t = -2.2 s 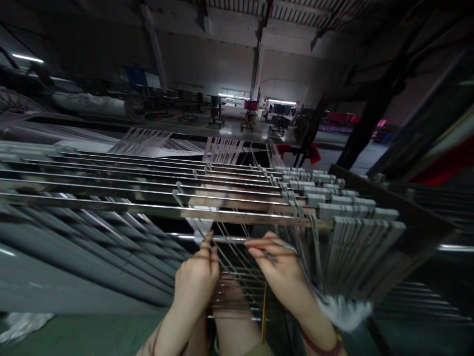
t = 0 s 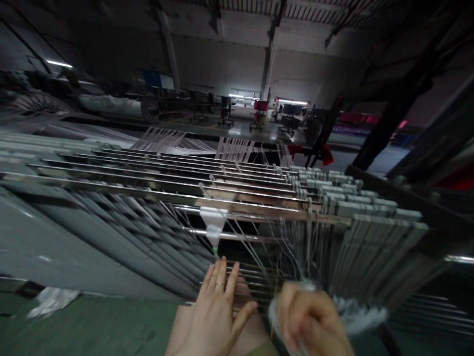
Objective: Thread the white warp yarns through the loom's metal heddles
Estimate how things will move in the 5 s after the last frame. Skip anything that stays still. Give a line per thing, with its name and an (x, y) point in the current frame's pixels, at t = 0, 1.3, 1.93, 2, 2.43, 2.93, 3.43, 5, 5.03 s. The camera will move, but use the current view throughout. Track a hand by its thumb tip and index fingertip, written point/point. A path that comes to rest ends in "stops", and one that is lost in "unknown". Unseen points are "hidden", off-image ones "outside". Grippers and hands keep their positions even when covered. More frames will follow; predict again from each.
bundle of white warp yarns: hidden (320, 305) (319, 297) (319, 297) (327, 306) (320, 297) (345, 310) hidden hidden
thin wooden stick: (266, 314) (266, 314) (266, 314) (266, 314) (266, 314) (266, 314) (266, 314) (270, 299) (271, 297)
small bunch of metal heddles: (228, 237) (224, 235) (225, 234) (228, 236) (225, 238) (225, 248) (224, 243) hidden hidden
left hand: (250, 304)/(240, 266) (227, 251)/(229, 237) (229, 245)/(227, 232) (233, 243)/(232, 233) (231, 243)/(233, 234) (237, 256)/(240, 259) (232, 241)/(234, 235) (276, 316)/(274, 335) (272, 315)/(273, 338)

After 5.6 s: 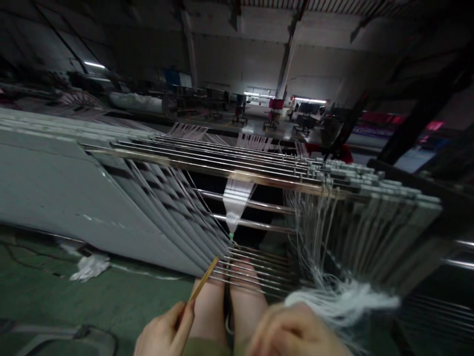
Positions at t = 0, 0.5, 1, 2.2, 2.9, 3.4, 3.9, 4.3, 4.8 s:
bundle of white warp yarns: (341, 302) (361, 302) (352, 299) (368, 292) (361, 292) (361, 291) (362, 292) (374, 290) (360, 293)
thin wooden stick: (296, 288) (310, 299) stops
small bunch of metal heddles: hidden (239, 227) (234, 226) (240, 229) (246, 238) (242, 232) (247, 232) (256, 239) (244, 230)
right hand: (260, 307)/(252, 313) (304, 249)/(297, 247) (283, 248)/(276, 245) (292, 252)/(283, 246) (277, 253)/(274, 255) (288, 265)/(276, 263) (275, 263)/(267, 264) (286, 255)/(280, 259) (292, 265)/(279, 253)

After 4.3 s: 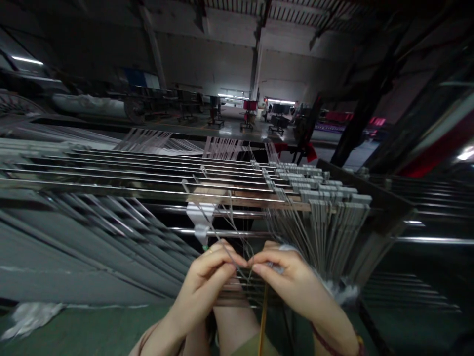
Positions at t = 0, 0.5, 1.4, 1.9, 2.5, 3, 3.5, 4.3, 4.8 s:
bundle of white warp yarns: (333, 289) (321, 295) hidden hidden (333, 297) (323, 293) (326, 292) (325, 292) (320, 295)
small bunch of metal heddles: (226, 251) (217, 241) hidden hidden hidden hidden hidden hidden hidden
small bunch of metal heddles: hidden hidden hidden hidden (212, 246) (208, 241) (205, 239) (204, 252) (210, 248)
left hand: (235, 263)/(247, 269) (224, 238)/(225, 230) unknown
right hand: (253, 265)/(246, 272) (260, 276)/(245, 265) unknown

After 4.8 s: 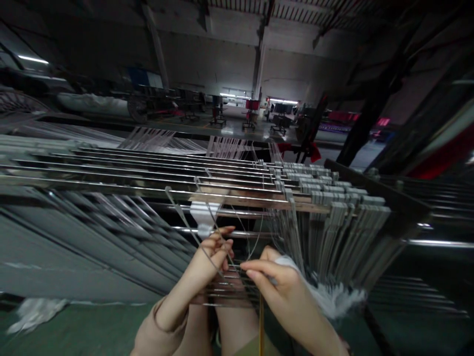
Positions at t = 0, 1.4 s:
bundle of white warp yarns: (326, 298) (313, 294)
left hand: (227, 240)/(227, 231) (226, 258)/(234, 247)
right hand: (252, 270)/(239, 269) (246, 249)/(237, 243)

